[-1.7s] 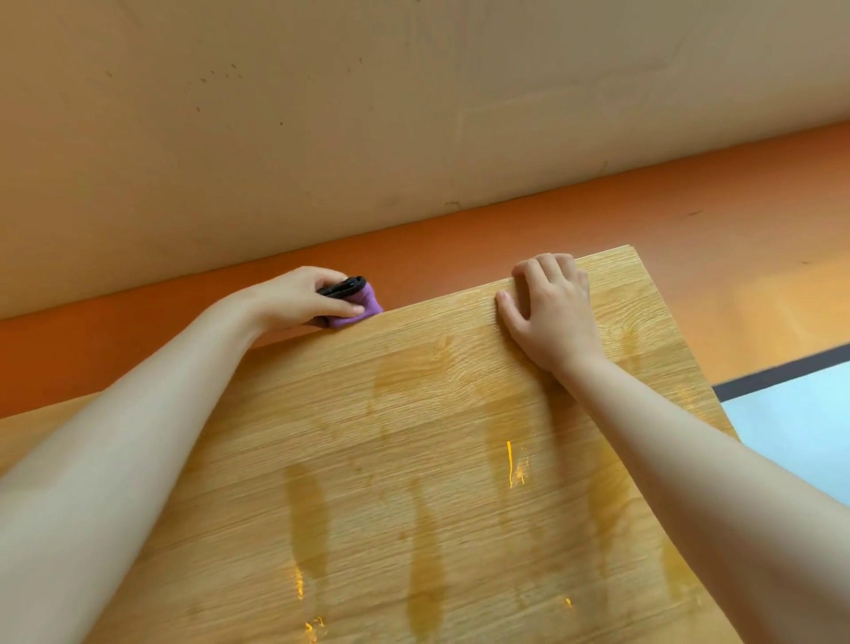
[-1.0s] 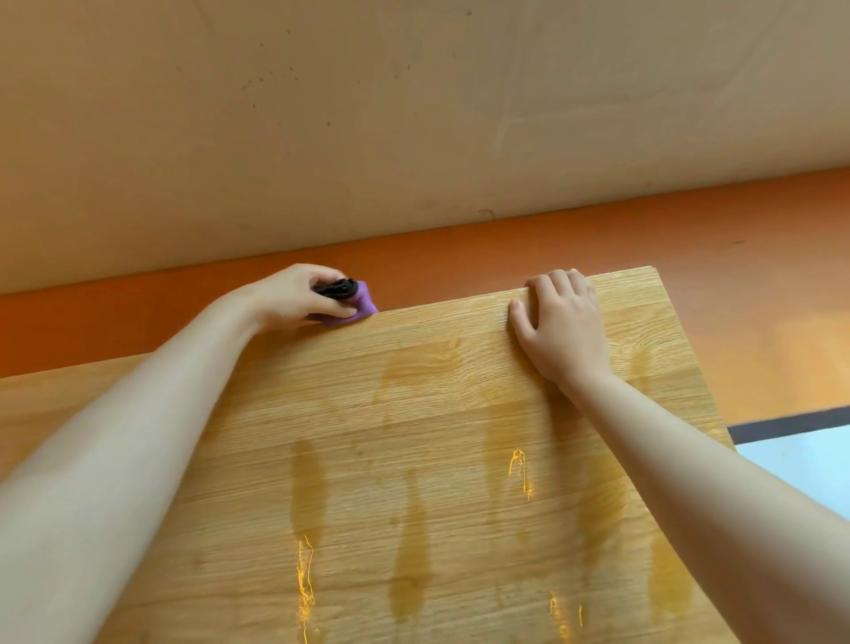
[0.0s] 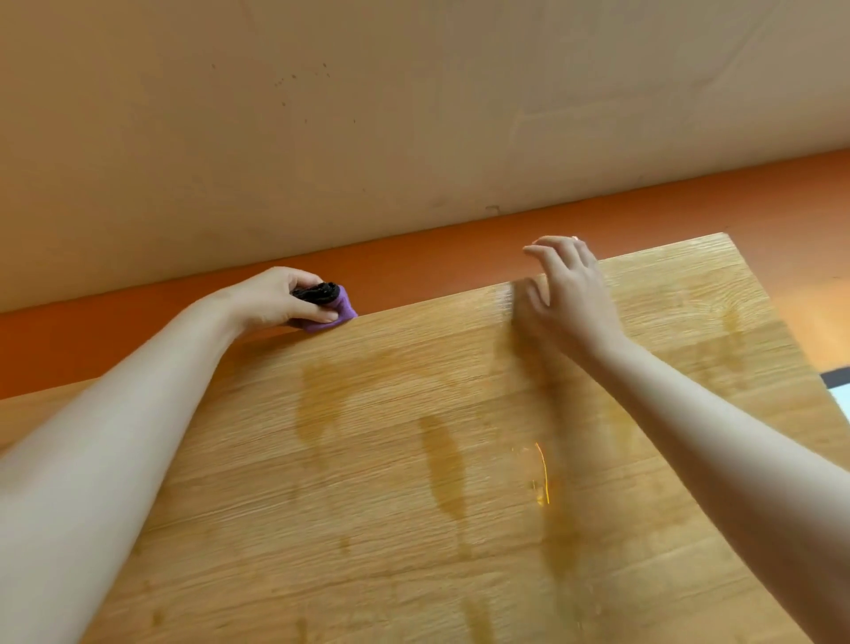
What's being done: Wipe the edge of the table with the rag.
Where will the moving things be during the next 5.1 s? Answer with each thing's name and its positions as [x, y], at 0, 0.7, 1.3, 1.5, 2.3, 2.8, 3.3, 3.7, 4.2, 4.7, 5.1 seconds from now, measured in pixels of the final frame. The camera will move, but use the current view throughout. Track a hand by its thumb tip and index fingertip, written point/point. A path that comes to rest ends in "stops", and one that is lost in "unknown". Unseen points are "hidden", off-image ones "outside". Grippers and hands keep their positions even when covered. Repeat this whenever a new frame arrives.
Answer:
purple and black rag: [327, 304] [213, 330] [249, 323] [222, 327] [220, 331] [183, 340] [46, 369] [180, 338] [83, 358] [81, 361] outside
left hand: [337, 322]/[343, 315] [224, 347]/[232, 341] [258, 341]/[256, 333] [236, 344]/[235, 337] [230, 347]/[231, 339] [188, 358]/[203, 346] [62, 387]/[74, 380] [182, 357]/[194, 350] [94, 376]/[113, 369] [87, 381]/[107, 373] outside
right hand: [534, 277]/[533, 252] [391, 283]/[415, 307] [392, 285]/[415, 308] [392, 284]/[414, 308] [392, 284]/[415, 309] [239, 315]/[265, 338] [204, 336]/[242, 361] [217, 335]/[236, 367] [194, 336]/[238, 369] [196, 337]/[235, 370] [123, 336]/[154, 343]

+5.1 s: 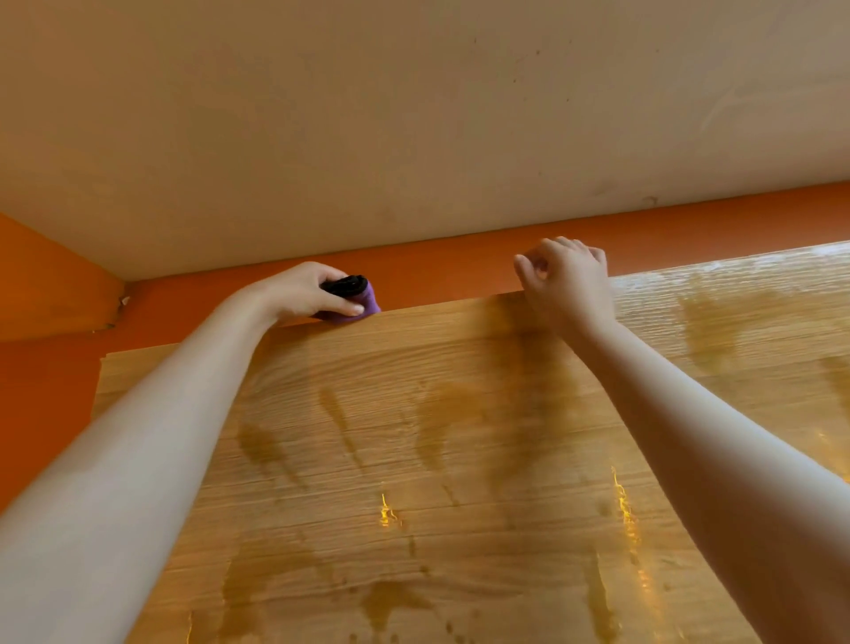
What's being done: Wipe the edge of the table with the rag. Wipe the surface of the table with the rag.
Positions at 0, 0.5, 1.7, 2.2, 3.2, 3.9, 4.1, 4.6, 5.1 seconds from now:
purple and black rag: [351, 295] [232, 318] [158, 328] [80, 353] [61, 513] [129, 364] [135, 343] [107, 352] [111, 373]
left hand: [359, 314]/[372, 311] [243, 336]/[253, 328] [170, 345]/[175, 338] [97, 362]/[95, 347] [60, 509]/[74, 493] [61, 585]/[88, 592] [64, 584]/[86, 592] stops
right hand: [523, 256]/[530, 268] [351, 294]/[372, 331] [357, 296]/[376, 333] [356, 296]/[376, 329] [34, 521]/[71, 496] [120, 349]/[137, 331] [129, 328]/[142, 316] [112, 337]/[118, 329] [106, 364]/[109, 353]

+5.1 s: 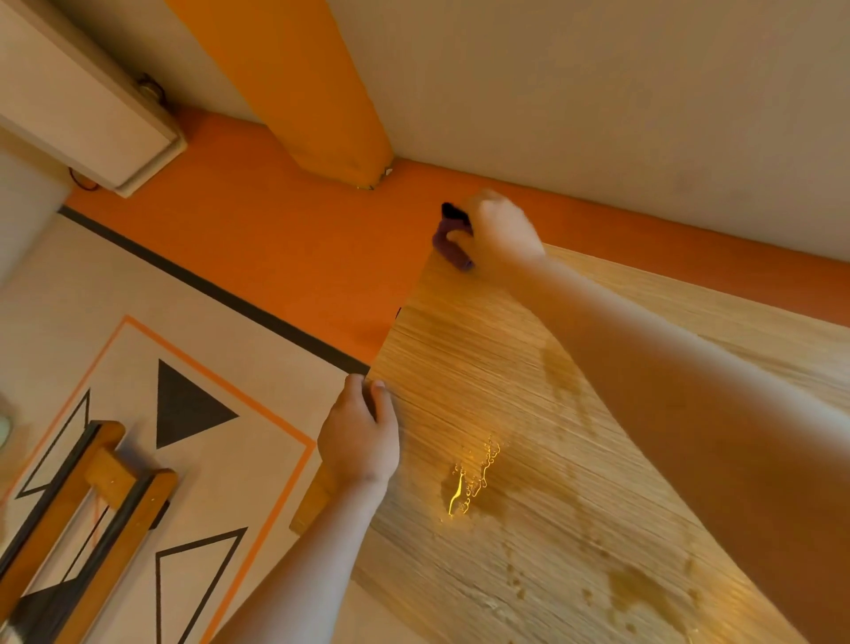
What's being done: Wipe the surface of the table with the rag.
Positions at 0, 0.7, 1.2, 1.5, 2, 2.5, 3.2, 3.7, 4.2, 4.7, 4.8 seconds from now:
purple and black rag: [453, 236] [485, 223] [448, 226] [596, 257] [457, 265] [608, 267] [479, 231] [399, 321] [436, 272] [547, 246] [567, 247]
right hand: [457, 227]/[457, 217] [493, 214]/[491, 206] [456, 215]/[461, 211] [602, 250]/[621, 245] [459, 253]/[474, 246] [621, 262]/[635, 248] [482, 222]/[489, 206] [396, 317]/[397, 297] [437, 266]/[438, 248] [550, 237]/[559, 220] [572, 239]/[583, 227]

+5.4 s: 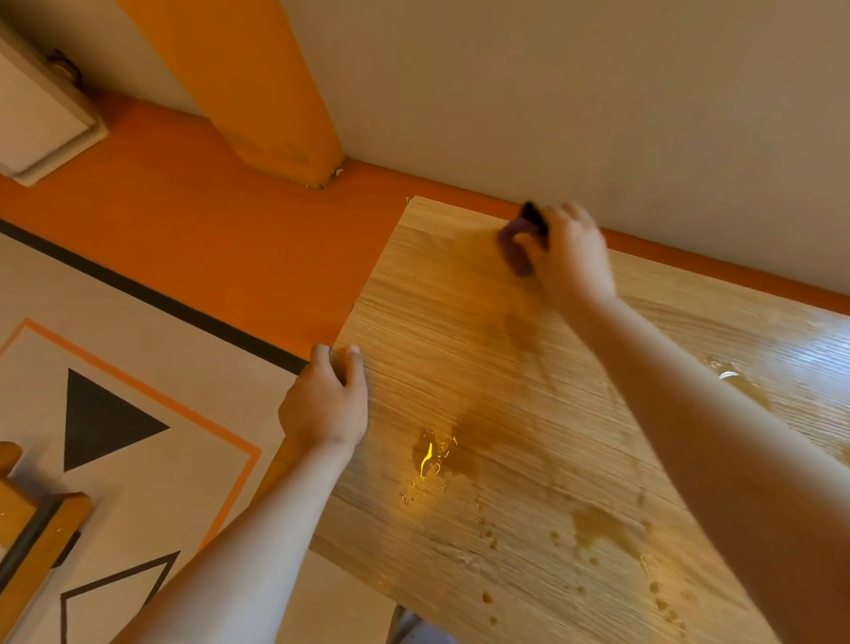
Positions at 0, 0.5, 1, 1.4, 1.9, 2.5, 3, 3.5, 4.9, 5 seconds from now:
purple and black rag: [522, 238] [501, 224] [322, 371] [373, 285] [282, 451] [266, 480] [263, 519] [281, 577] [365, 484] [402, 406]
left hand: [349, 344]/[341, 367] [338, 370]/[324, 354] [324, 498]/[263, 497] [317, 498]/[262, 494] [311, 502]/[256, 496] [300, 516]/[262, 505] [353, 548]/[335, 536] [350, 560]/[349, 538] [270, 442]/[285, 469] [282, 436]/[288, 440]
right hand: [527, 227]/[534, 216] [509, 216]/[512, 209] [320, 360]/[320, 339] [375, 278]/[375, 268] [274, 451]/[277, 425] [254, 480]/[255, 464] [252, 515]/[254, 503] [272, 573]/[271, 555] [356, 476]/[353, 452] [398, 402]/[396, 373]

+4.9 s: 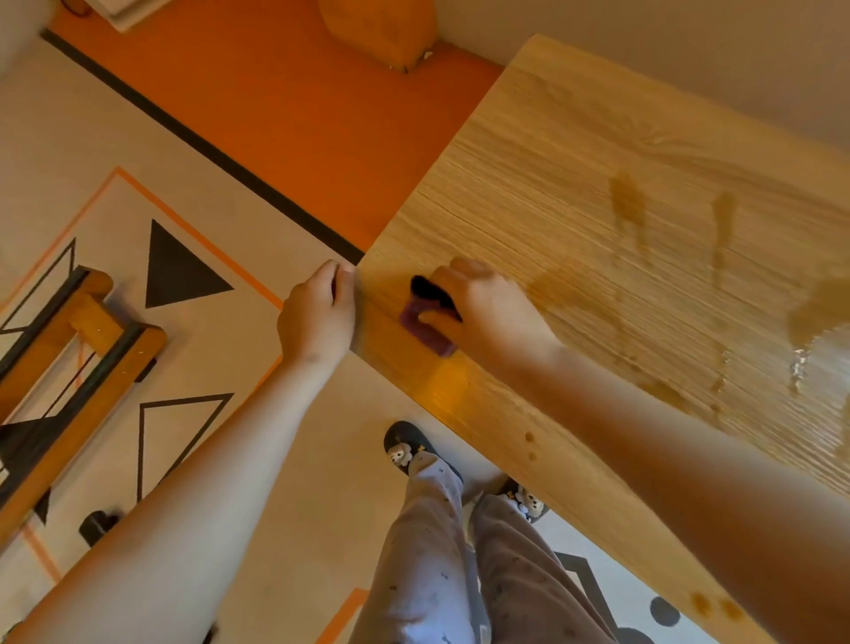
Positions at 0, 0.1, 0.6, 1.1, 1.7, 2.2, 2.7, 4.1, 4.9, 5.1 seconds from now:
purple and black rag: [429, 313] [479, 250] [492, 234] [569, 145] [551, 156] [563, 171] [676, 66] [544, 226] [490, 302] [430, 388]
left hand: [343, 264]/[353, 293] [356, 258]/[358, 269] [389, 228]/[386, 247] [391, 228]/[387, 253] [389, 228]/[387, 252] [390, 230]/[388, 255] [391, 229]/[388, 255] [388, 232]/[382, 253] stops
right hand: [424, 301]/[422, 283] [477, 241]/[479, 216] [478, 227]/[502, 196] [556, 143]/[575, 123] [537, 151]/[543, 133] [552, 169]/[558, 150] [669, 57]/[687, 50] [531, 221]/[547, 205] [473, 300]/[489, 278] [414, 385]/[421, 367]

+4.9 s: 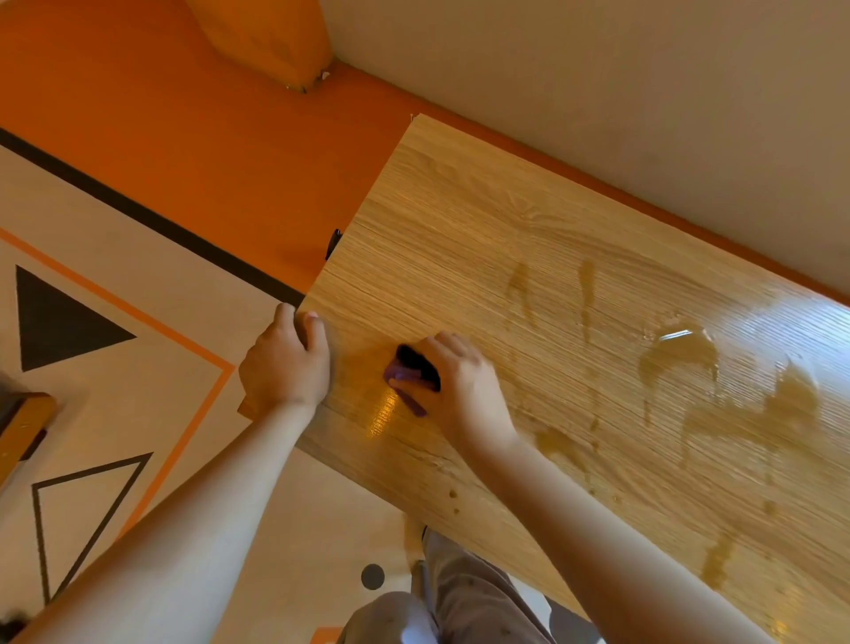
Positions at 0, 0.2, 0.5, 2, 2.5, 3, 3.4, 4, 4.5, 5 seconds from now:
purple and black rag: [410, 377] [365, 470] [428, 393] [439, 505] [492, 306] [420, 428] [565, 181] [531, 186] [681, 221] [551, 166]
left hand: [302, 312]/[302, 327] [302, 311]/[300, 328] [303, 311]/[304, 327] [323, 307]/[300, 322] stops
right hand: [395, 378]/[407, 354] [349, 472]/[354, 448] [412, 390]/[424, 372] [424, 505]/[428, 478] [479, 305]/[489, 290] [408, 433]/[410, 406] [552, 175]/[566, 164] [519, 178]/[532, 166] [679, 205]/[685, 223] [548, 152]/[559, 159]

